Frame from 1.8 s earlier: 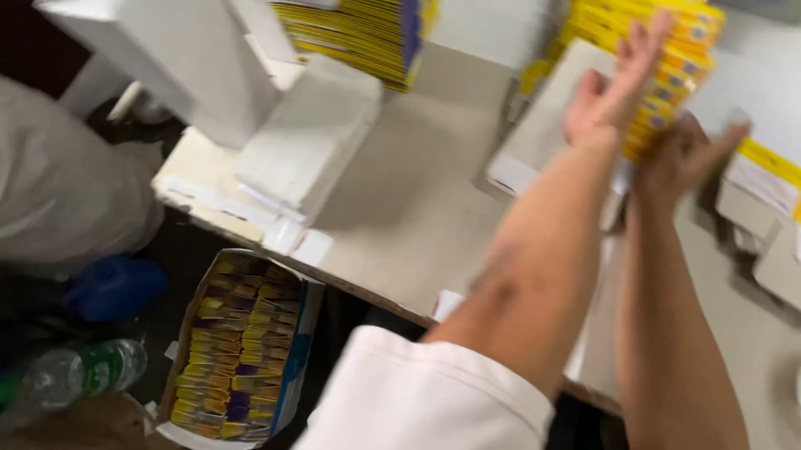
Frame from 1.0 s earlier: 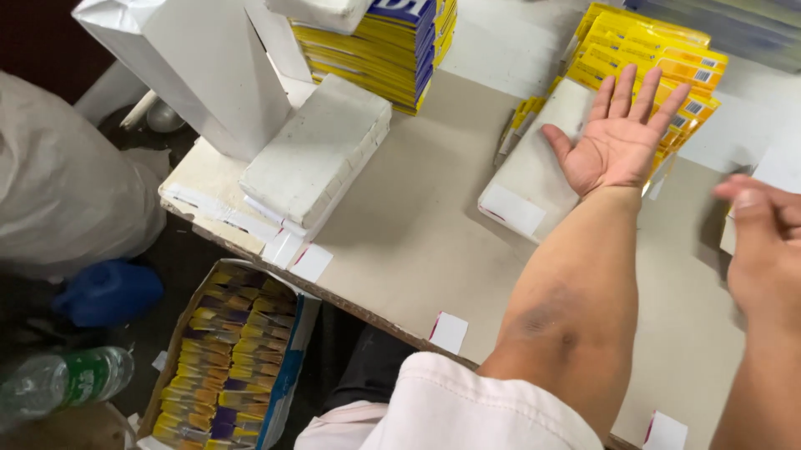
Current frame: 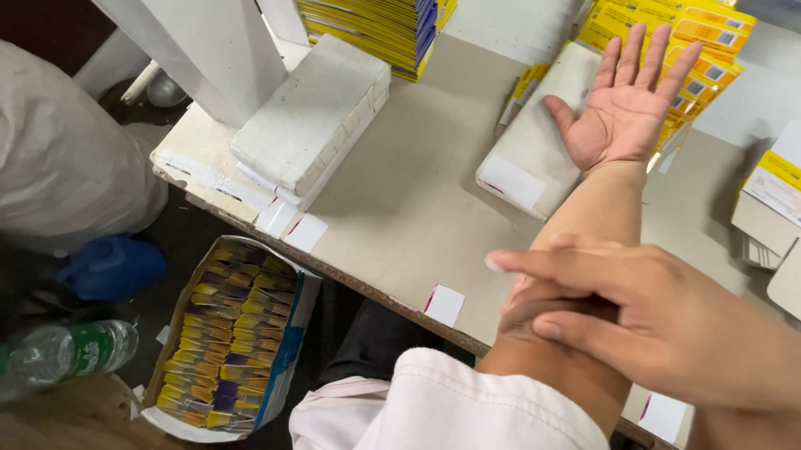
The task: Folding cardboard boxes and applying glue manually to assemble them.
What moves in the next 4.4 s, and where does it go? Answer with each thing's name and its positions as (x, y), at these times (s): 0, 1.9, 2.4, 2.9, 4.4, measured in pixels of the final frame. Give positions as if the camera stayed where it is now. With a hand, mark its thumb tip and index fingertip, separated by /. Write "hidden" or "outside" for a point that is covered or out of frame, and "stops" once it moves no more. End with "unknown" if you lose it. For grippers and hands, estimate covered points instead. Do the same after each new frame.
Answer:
yellow and white carton: (778, 188) (778, 188) (778, 188) (778, 188) (506, 386)
right hand: (551, 322)/(504, 249) (415, 355)/(401, 326) (406, 351)/(391, 319) (423, 377)/(415, 334) outside/(699, 426)

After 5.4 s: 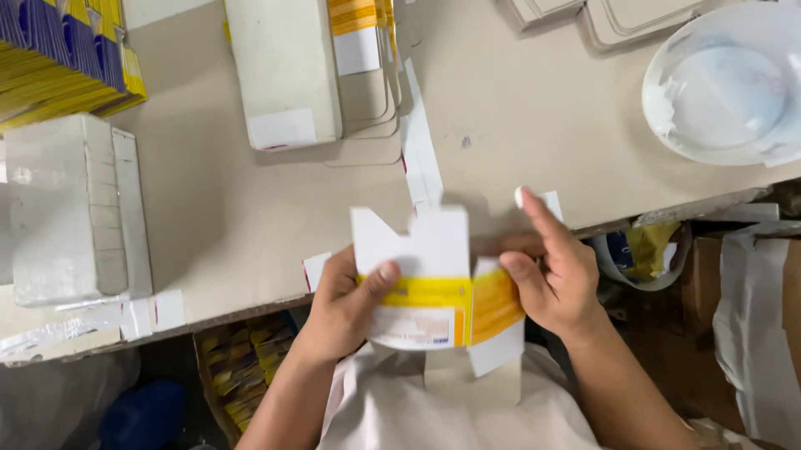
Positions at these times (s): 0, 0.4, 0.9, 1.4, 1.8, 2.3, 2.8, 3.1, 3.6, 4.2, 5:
white rectangular weight block: (285, 60) (285, 60) (285, 60) (285, 60) (285, 60) (285, 60) (285, 60) (285, 60) (285, 60) (285, 60) (301, 34)
yellow and white carton: (444, 306) (438, 302) (428, 263) (425, 254) (429, 252) (434, 255) (415, 262) (428, 269) (430, 302) (445, 285) (459, 32)
left hand: (397, 270)/(413, 251) (391, 251)/(410, 249) (370, 242)/(365, 213) (366, 237)/(373, 210) (373, 221)/(379, 216) (376, 215)/(388, 204) (373, 234)/(359, 174) (369, 244)/(350, 177) (408, 277)/(411, 227) (390, 245)/(402, 198) (355, 63)/outside
right hand: (504, 257)/(529, 195) (496, 259)/(502, 215) (642, 154)/(692, 117) (661, 138)/(681, 121) (706, 143)/(725, 93) (506, 197)/(486, 172) (433, 239)/(407, 211) (482, 229)/(480, 184) (524, 266)/(529, 197) (521, 293)/(586, 227) (527, 20)/outside

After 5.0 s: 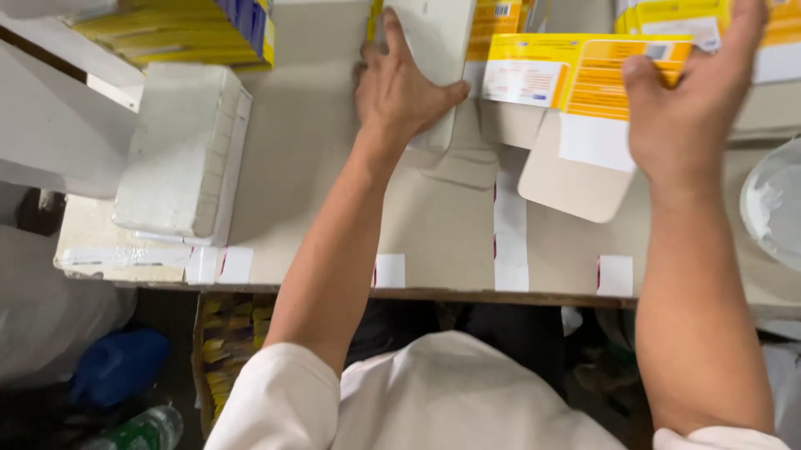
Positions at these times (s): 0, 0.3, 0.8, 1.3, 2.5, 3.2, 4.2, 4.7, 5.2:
white rectangular weight block: (432, 56) (438, 34) (453, 42) (450, 66) stops
yellow and white carton: (582, 87) (514, 40) (523, 47) stops
yellow and white carton: (701, 25) (701, 25) (732, 13) outside (487, 273) (497, 273) (534, 310) (528, 311) (587, 197)
left hand: (467, 92)/(376, 3) (476, 79)/(385, 11) (496, 78)/(435, 20) (525, 111)/(481, 32) (438, 238)/(451, 217) (456, 241)/(463, 187) (471, 265)/(486, 256) (447, 258)/(493, 228) (472, 125)/(416, 59)
right hand: (636, 93)/(724, 24) (532, 16)/outside (730, 67)/outside outside (549, 255)/(545, 216) (511, 262)/(494, 224) (623, 272)/(678, 220) (576, 314)/(655, 271) (642, 193)/(744, 128)

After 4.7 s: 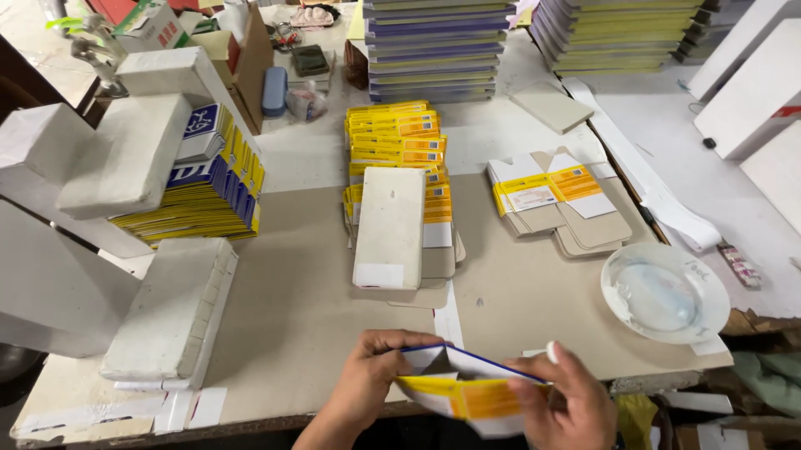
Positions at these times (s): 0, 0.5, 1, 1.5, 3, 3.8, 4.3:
white rectangular weight block: (389, 228) (389, 228) (378, 219) (387, 222) (373, 235) stops
yellow and white carton: (473, 390) (489, 303) (440, 220) (423, 236) stops
yellow and white carton: (551, 193) (551, 193) (551, 193) (550, 193) (433, 384) (440, 373) (431, 359)
left hand: (411, 370)/(442, 341) (413, 269)/(368, 232) (405, 247)/(346, 207) (421, 255)/(362, 212) (402, 360)/(403, 335) (403, 349)/(410, 334) (403, 346)/(405, 299)
right hand: (513, 394)/(547, 345) (531, 298)/(569, 252) (450, 210)/(488, 176) (568, 218)/(595, 162) (476, 357)/(483, 311) (507, 354)/(490, 330) (450, 361)/(426, 329)

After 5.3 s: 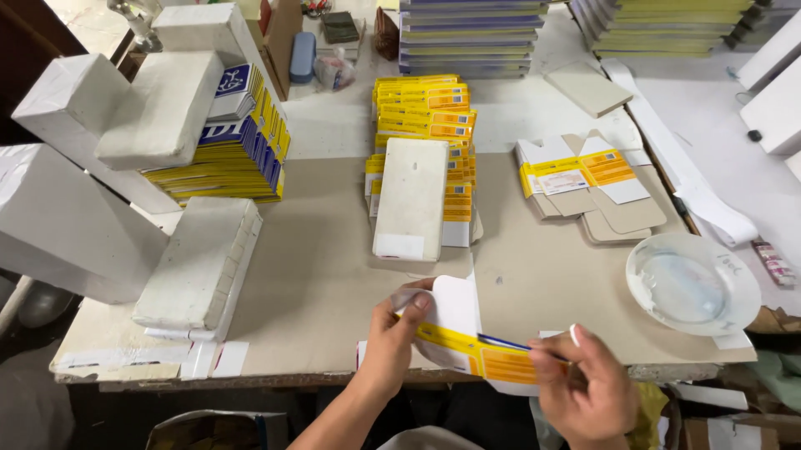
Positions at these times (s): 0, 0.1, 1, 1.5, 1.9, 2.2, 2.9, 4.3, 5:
yellow and white carton: (476, 350) (470, 352) (511, 240) (455, 205) stops
yellow and white carton: (582, 172) (582, 172) (582, 172) (582, 172) (580, 180) (582, 180) (585, 177) (482, 347) (468, 353)
left hand: (428, 299)/(441, 286) (425, 301)/(439, 280) (453, 234)/(389, 174) (448, 227)/(389, 180) (446, 229)/(395, 183) (448, 229)/(396, 184) (449, 229)/(399, 183) (439, 321)/(443, 293) (426, 314)/(439, 304)
right hand: (541, 351)/(582, 321) (519, 356)/(566, 318) (538, 233)/(585, 187) (458, 191)/(501, 161) (594, 223)/(627, 166) (596, 206)/(642, 160) (602, 204)/(642, 156) (605, 323)/(633, 290) (627, 317)/(648, 292)

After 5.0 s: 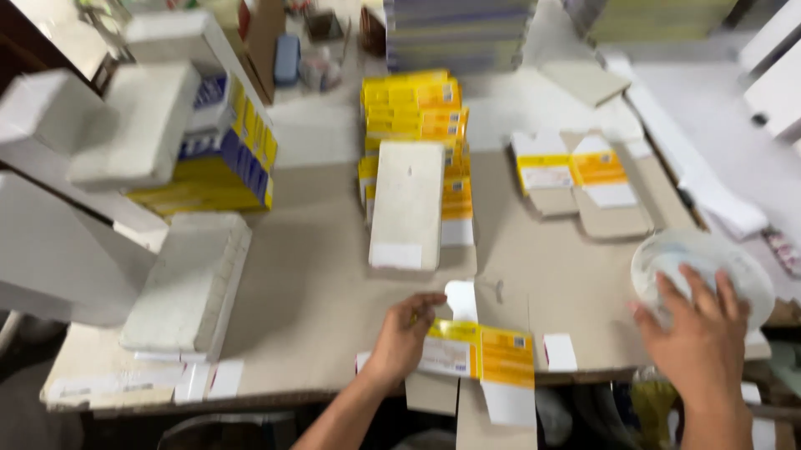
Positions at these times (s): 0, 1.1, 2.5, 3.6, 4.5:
white rectangular weight block: (407, 206) (407, 206) (407, 206) (407, 189) (399, 197)
yellow and white carton: (476, 354) (478, 332) (474, 361) (452, 198) (446, 203)
yellow and white carton: (573, 172) (573, 172) (573, 172) (573, 172) (555, 189)
left hand: (431, 313)/(444, 302) (438, 315)/(441, 279) (433, 335)/(453, 297) (439, 220)/(376, 173) (429, 287)/(390, 214)
right hand: (637, 306)/(659, 279) (484, 330)/(472, 303) (501, 365)/(543, 309) (459, 188)/(505, 155) (598, 245)/(650, 181)

